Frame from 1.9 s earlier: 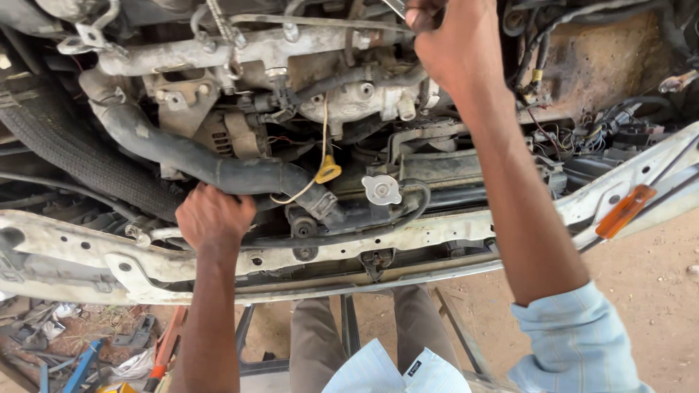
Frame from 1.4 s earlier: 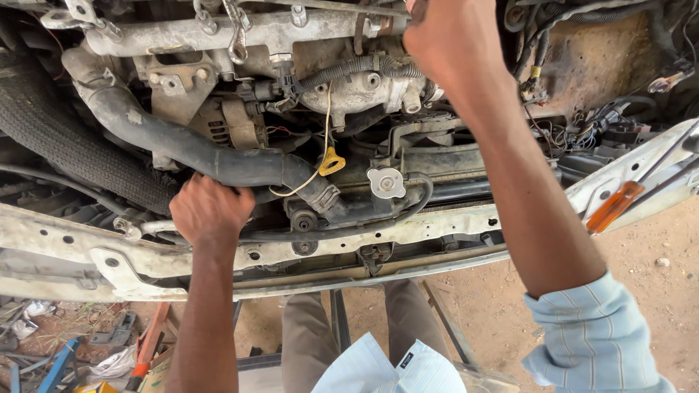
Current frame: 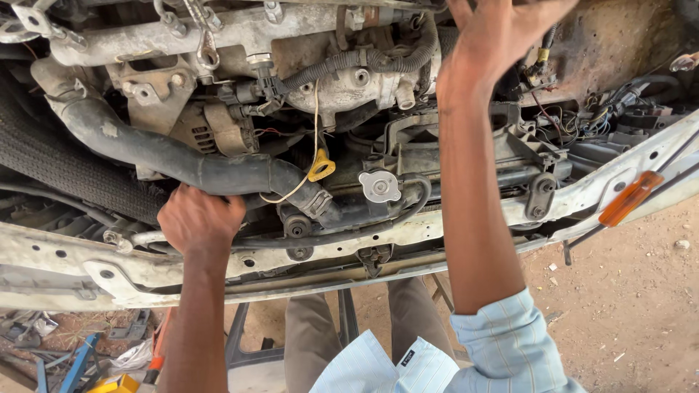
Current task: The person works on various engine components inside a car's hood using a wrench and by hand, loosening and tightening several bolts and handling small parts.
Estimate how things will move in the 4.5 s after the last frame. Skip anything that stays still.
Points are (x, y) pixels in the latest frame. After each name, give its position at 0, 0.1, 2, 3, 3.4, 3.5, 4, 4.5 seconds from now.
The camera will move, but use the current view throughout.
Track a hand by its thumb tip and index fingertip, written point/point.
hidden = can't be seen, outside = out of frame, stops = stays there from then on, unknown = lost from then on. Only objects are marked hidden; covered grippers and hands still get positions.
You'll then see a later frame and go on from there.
silver combination wrench: hidden hidden hidden (182, 139) (191, 161) (190, 159) (193, 149) (216, 141)

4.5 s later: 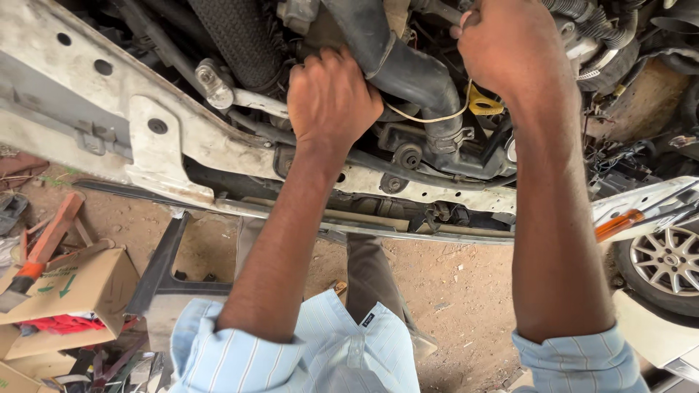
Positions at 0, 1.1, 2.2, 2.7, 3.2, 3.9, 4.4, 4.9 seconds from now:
silver combination wrench: (453, 16) (474, 4) hidden hidden outside outside outside outside
left hand: (355, 79)/(339, 72) (377, 90)/(356, 88) outside/(508, 13) (496, 20)/(496, 44) (511, 17)/(491, 51) outside outside outside
right hand: (474, 19)/(471, 24) (490, 34)/(490, 33) (459, 45)/(447, 55) (464, 71)/(434, 73) (453, 78)/(431, 85) (567, 21)/(522, 57) (568, 6)/(523, 52) (536, 30)/(499, 76)

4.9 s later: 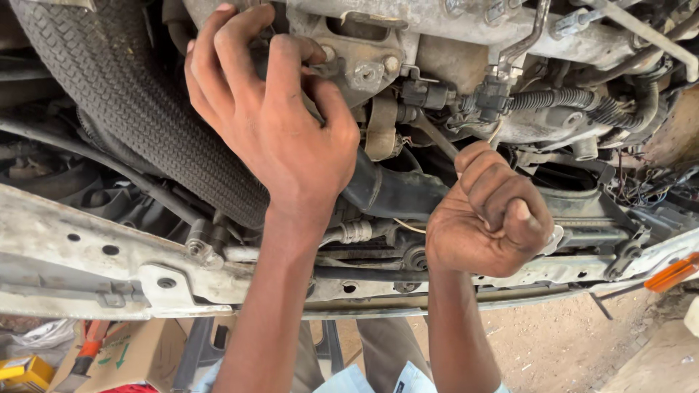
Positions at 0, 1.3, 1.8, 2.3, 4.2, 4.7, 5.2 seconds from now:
silver combination wrench: (450, 151) (414, 170) (425, 160) (437, 156) hidden hidden hidden
right hand: (518, 202)/(491, 225) (499, 195)/(454, 209) (496, 190)/(465, 215) (458, 175)/(452, 166) (411, 151)/(420, 141) (390, 151)/(400, 144) (445, 217)/(428, 179)

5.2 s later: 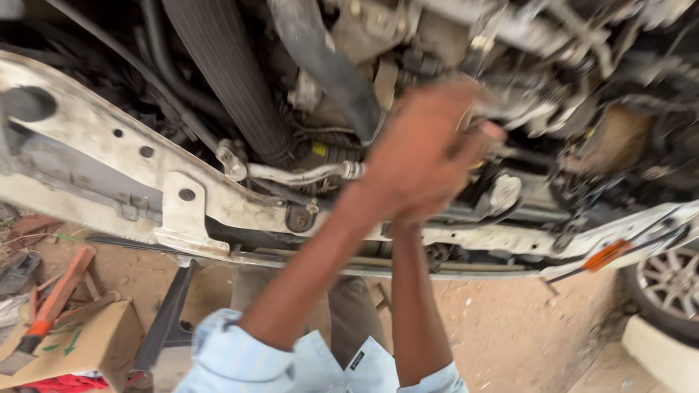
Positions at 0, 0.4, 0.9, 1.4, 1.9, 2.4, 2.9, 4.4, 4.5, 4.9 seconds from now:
silver combination wrench: hidden (430, 109) (453, 119) (461, 127) (482, 93) (476, 92) (471, 87) (442, 117) (434, 114) hidden
left hand: (474, 124)/(468, 113) (488, 165)/(486, 173) (483, 177)/(479, 181) (415, 86)/(425, 72) (416, 71)/(417, 45) (406, 72)/(406, 41) (407, 76)/(403, 43) unknown
right hand: (455, 165)/(441, 137) (451, 198)/(435, 178) (437, 172)/(421, 174) (505, 174)/(473, 195) (586, 118)/(529, 149) (580, 109)/(516, 144) (590, 80)/(534, 131) (444, 124)/(446, 99) (441, 117)/(443, 108) (442, 124)/(447, 120)

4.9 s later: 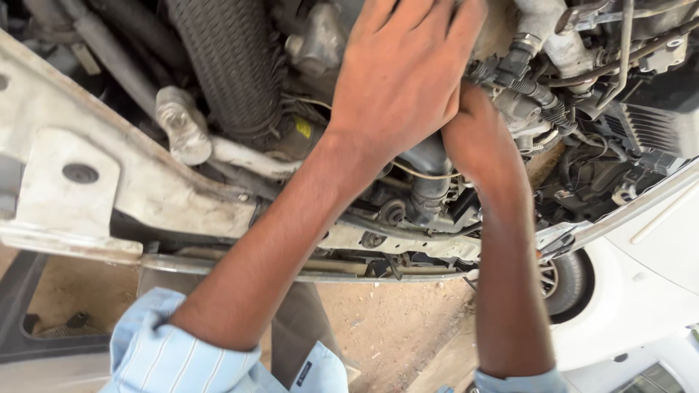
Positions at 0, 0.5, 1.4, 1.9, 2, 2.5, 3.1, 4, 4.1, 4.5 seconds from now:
silver combination wrench: hidden hidden (452, 104) (433, 111) (460, 108) (496, 57) (488, 50) (474, 74) (473, 76) (466, 87)
left hand: (450, 54)/outside (569, 125)/(591, 71) (531, 175)/(528, 177) (505, 104)/(509, 89) (502, 75)/(509, 50) outside outside outside outside outside
right hand: (446, 105)/(443, 102) (463, 153)/(459, 125) (425, 184)/(417, 173) (457, 176)/(439, 176) (500, 175)/(479, 171) (598, 93)/(540, 129) (598, 76)/(551, 118) (520, 76)/(479, 140) (515, 75)/(462, 141) (531, 128)/(477, 174)

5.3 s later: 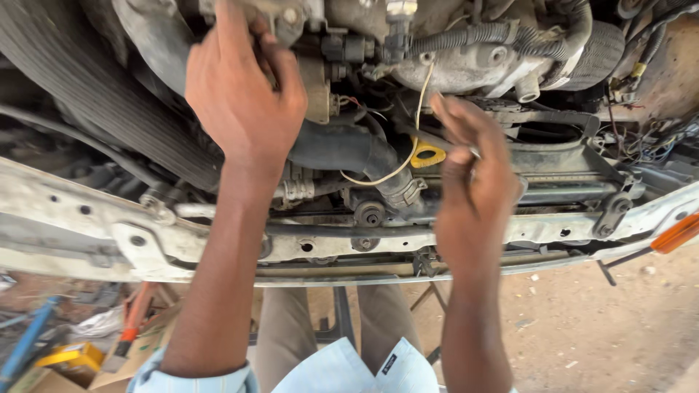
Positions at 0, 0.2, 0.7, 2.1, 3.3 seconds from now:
silver combination wrench: (463, 144) (465, 140) (432, 149) (368, 131) (349, 77)
left hand: (268, 45)/(258, 22) (265, 33)/(260, 25) (259, 26)/(260, 22) (137, 167)/(124, 158) (156, 171)/(135, 160)
right hand: (456, 134)/(444, 106) (489, 156)/(488, 132) (473, 197)/(463, 164) (362, 144)/(381, 125) (348, 96)/(373, 87)

